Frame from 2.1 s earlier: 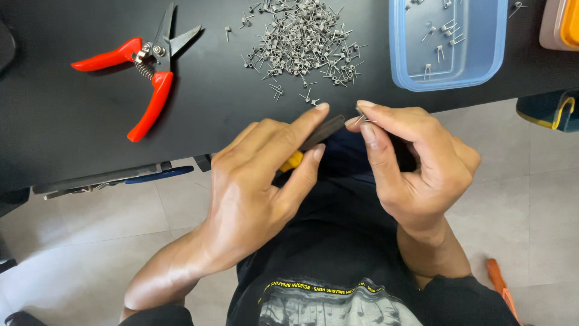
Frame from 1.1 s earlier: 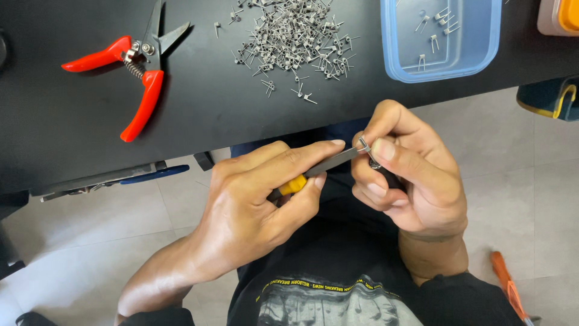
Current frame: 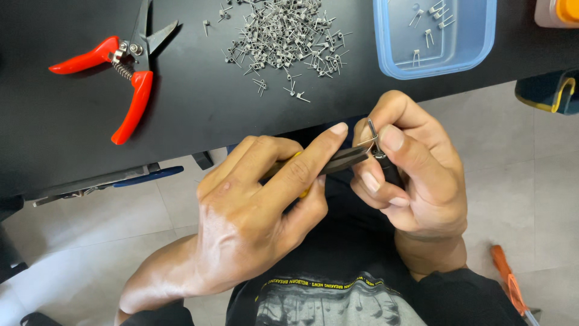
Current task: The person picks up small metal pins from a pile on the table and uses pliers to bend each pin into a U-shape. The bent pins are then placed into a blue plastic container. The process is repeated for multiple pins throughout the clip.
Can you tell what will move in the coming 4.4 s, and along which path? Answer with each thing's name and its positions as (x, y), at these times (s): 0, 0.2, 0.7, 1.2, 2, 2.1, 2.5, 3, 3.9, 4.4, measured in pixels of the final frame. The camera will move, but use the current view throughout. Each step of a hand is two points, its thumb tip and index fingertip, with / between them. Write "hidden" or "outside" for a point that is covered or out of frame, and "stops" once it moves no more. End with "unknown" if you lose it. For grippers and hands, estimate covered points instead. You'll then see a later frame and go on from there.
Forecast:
yellow-handled pliers: (312, 170) (307, 168) (304, 166) (285, 105) (281, 168) (287, 155) (301, 159) (303, 169) (312, 172) (306, 173)
black-handled thin metal rod tool: (381, 157) (379, 154) (384, 147) (418, 113) (359, 159) (368, 137) (370, 137) (370, 155) (373, 158) (382, 157)
small coiled metal pin: (299, 95) (299, 95) (299, 95) (299, 96) (333, 140) (350, 118) (353, 122) (363, 133) (368, 141) (378, 141)
left hand: (309, 157)/(334, 132) (306, 156)/(332, 131) (298, 152)/(324, 123) (292, 98)/(283, 89) (316, 153)/(313, 142) (310, 151)/(310, 119) (308, 154)/(320, 113) (309, 159)/(324, 125) (320, 165)/(338, 130) (298, 156)/(328, 134)
right hand: (388, 132)/(377, 139) (382, 129)/(371, 143) (389, 128)/(395, 128) (421, 89)/(426, 46) (346, 146)/(327, 134) (351, 128)/(347, 115) (356, 127)/(366, 116) (376, 133)/(374, 126) (381, 144)/(381, 139) (387, 135)/(380, 141)

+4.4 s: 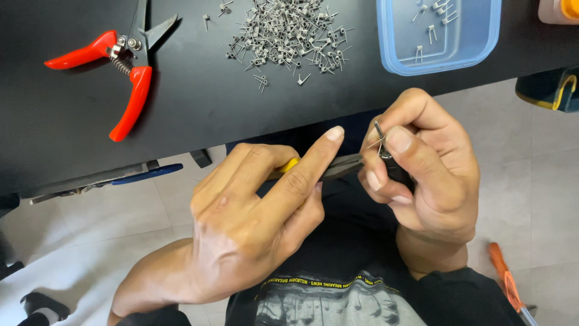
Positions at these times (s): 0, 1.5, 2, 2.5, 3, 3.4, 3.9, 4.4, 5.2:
yellow-handled pliers: (309, 172) (287, 110) (300, 90) (283, 141) (306, 152) (311, 157) (312, 172) (302, 166) (318, 163)
black-handled thin metal rod tool: (386, 157) (438, 98) (361, 119) (354, 151) (379, 133) (387, 139) (386, 145) (372, 148) (383, 157)
small coiled metal pin: (382, 140) (436, 60) hidden hidden hidden hidden hidden hidden hidden
small coiled metal pin: (300, 81) (300, 81) (316, 102) (334, 127) (362, 117) (369, 121) (373, 128) (363, 128) (377, 138)
left hand: (301, 155)/(332, 133) (295, 104)/(298, 80) (294, 92)/(299, 77) (330, 127)/(318, 122) (316, 149)/(327, 102) (316, 152)/(333, 109) (318, 164)/(334, 123) (315, 162)/(329, 122) (319, 153)/(343, 124)
right hand: (392, 134)/(385, 140) (439, 87)/(441, 71) (355, 107)/(339, 77) (365, 138)/(335, 118) (366, 120)/(372, 109) (376, 125)/(381, 117) (382, 135)/(389, 123) (377, 138)/(369, 131) (389, 134)/(387, 136)

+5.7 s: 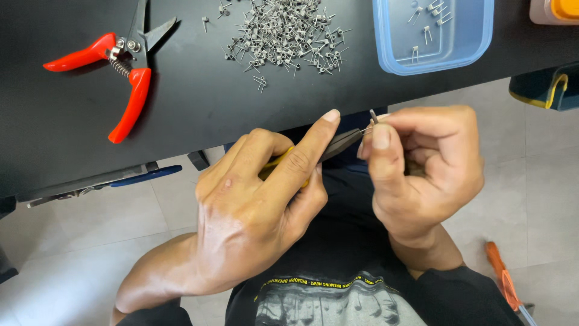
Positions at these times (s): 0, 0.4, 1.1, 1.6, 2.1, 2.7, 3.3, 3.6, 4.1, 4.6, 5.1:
yellow-handled pliers: (308, 161) (287, 156) (251, 96) (281, 132) (287, 141) (304, 163) (299, 161) (307, 164) (310, 175) (312, 161) (273, 123)
black-handled thin metal rod tool: (383, 144) (392, 141) (338, 122) (337, 131) (364, 120) (373, 137) (374, 139) (371, 148) (381, 153) (381, 140) (423, 104)
small coiled metal pin: (261, 81) (261, 81) (290, 87) (315, 92) (345, 106) (356, 120) (369, 119) (365, 132) (375, 138) (371, 126) (424, 68)
small coiled metal pin: hidden hidden hidden hidden (288, 97) (288, 97) (288, 97) (288, 97) (288, 97) (288, 97) (299, 103)
left hand: (307, 147)/(332, 118) (289, 144)/(310, 111) (266, 85)/(260, 82) (305, 101)/(307, 94) (298, 135)/(307, 93) (311, 158)/(322, 119) (309, 156)/(320, 119) (314, 154)/(332, 122) (314, 162)/(336, 135) (309, 151)/(329, 117) (279, 119)/(287, 90)
right hand: (381, 125)/(386, 126) (399, 119)/(402, 123) (335, 112)/(319, 83) (340, 106)/(321, 86) (353, 109)/(356, 101) (367, 126)/(377, 117) (381, 133)/(373, 121) (384, 136)/(380, 129) (387, 129)/(377, 142) (379, 125)/(384, 125) (432, 89)/(435, 77)

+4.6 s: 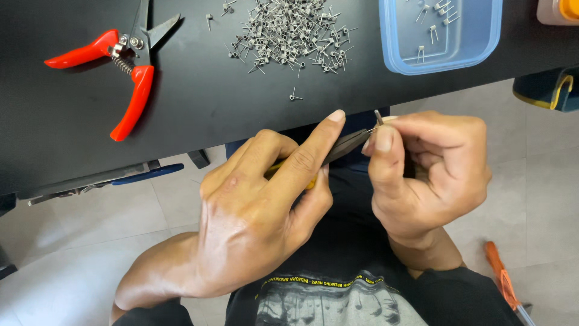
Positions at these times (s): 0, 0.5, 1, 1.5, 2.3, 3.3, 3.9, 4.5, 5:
yellow-handled pliers: (317, 163) (277, 124) (275, 133) (304, 157) (314, 172) (319, 166) (314, 164) (304, 161) (276, 99)
black-handled thin metal rod tool: (387, 142) (429, 105) (344, 145) (382, 135) (383, 149) (378, 154) (386, 150) (404, 147) (412, 109)
small coiled metal pin: (377, 128) (430, 71) hidden hidden hidden hidden hidden hidden hidden
small coiled metal pin: (293, 97) (305, 103) (318, 111) (368, 119) (370, 132) (372, 135) (380, 135) (395, 133) hidden
left hand: (314, 152)/(335, 118) (284, 120)/(291, 91) (314, 115)/(306, 113) (324, 153)/(328, 114) (316, 162)/(333, 126) (324, 156)/(346, 125) (315, 152)/(340, 123) (305, 150)/(327, 118) (271, 103)/(284, 71)
right hand: (385, 127)/(390, 127) (439, 91)/(441, 78) (351, 132)/(323, 114) (370, 126)/(374, 116) (383, 134)/(385, 125) (388, 138)/(387, 136) (388, 130)/(386, 135) (410, 126)/(412, 130) (422, 91)/(415, 59)

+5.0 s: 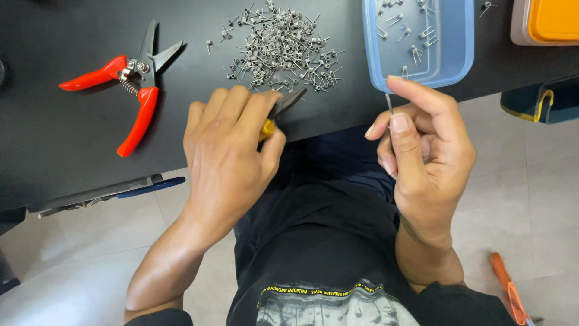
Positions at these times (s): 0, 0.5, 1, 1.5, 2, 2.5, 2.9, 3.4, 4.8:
yellow-handled pliers: (271, 120) (248, 145) (227, 125) (247, 115) (248, 125) (276, 180) (281, 163) (291, 182) (300, 180)
black-handled thin metal rod tool: (394, 128) (322, 152) (308, 149) (314, 145) (315, 145) (316, 154) (345, 142) (354, 157) (357, 173)
small coiled metal pin: hidden hidden hidden hidden (268, 116) (296, 134) (329, 130) (341, 143) (352, 158)
left hand: (266, 123)/(277, 94) (255, 138)/(252, 129) (240, 109)/(236, 110) (249, 116)/(247, 106) (258, 117)/(255, 108) (285, 154)/(288, 139) (289, 161)/(297, 125) (297, 175)/(307, 143) (297, 166)/(319, 144)
right hand: (402, 112)/(396, 83) (317, 147)/(301, 130) (303, 138)/(287, 123) (309, 133)/(294, 118) (309, 133)/(292, 112) (314, 141)/(298, 123) (334, 131)/(334, 122) (345, 149)/(356, 140) (362, 153)/(359, 156)

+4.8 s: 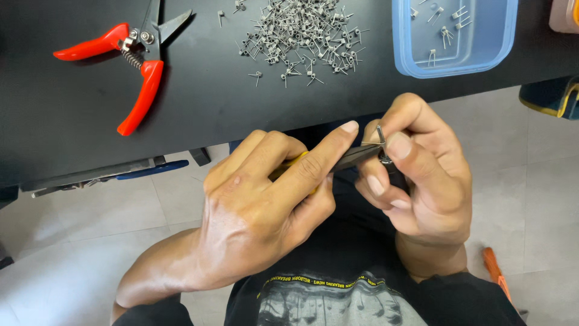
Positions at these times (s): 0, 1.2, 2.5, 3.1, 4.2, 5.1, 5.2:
yellow-handled pliers: (322, 167) (275, 108) (307, 151) (321, 172) (337, 160) (328, 157) (327, 158)
black-handled thin metal rod tool: (385, 160) (435, 110) (376, 130) (390, 146) (395, 147) (402, 137) (401, 145)
small coiled metal pin: (381, 144) (431, 92) hidden hidden hidden hidden hidden
small coiled metal pin: hidden hidden (359, 118) (376, 130) (390, 130) (391, 125) (392, 131)
left hand: (318, 151)/(346, 128) (286, 100)/(295, 71) (314, 147)/(326, 107) (323, 165)/(339, 131) (341, 154)/(363, 118) (317, 144)/(350, 113) (318, 146)/(348, 114)
right hand: (395, 139)/(388, 142) (444, 92)/(441, 93) (362, 121)/(369, 111) (386, 137)/(391, 126) (407, 136)/(404, 131) (395, 127)/(407, 123) (404, 127)/(410, 125)

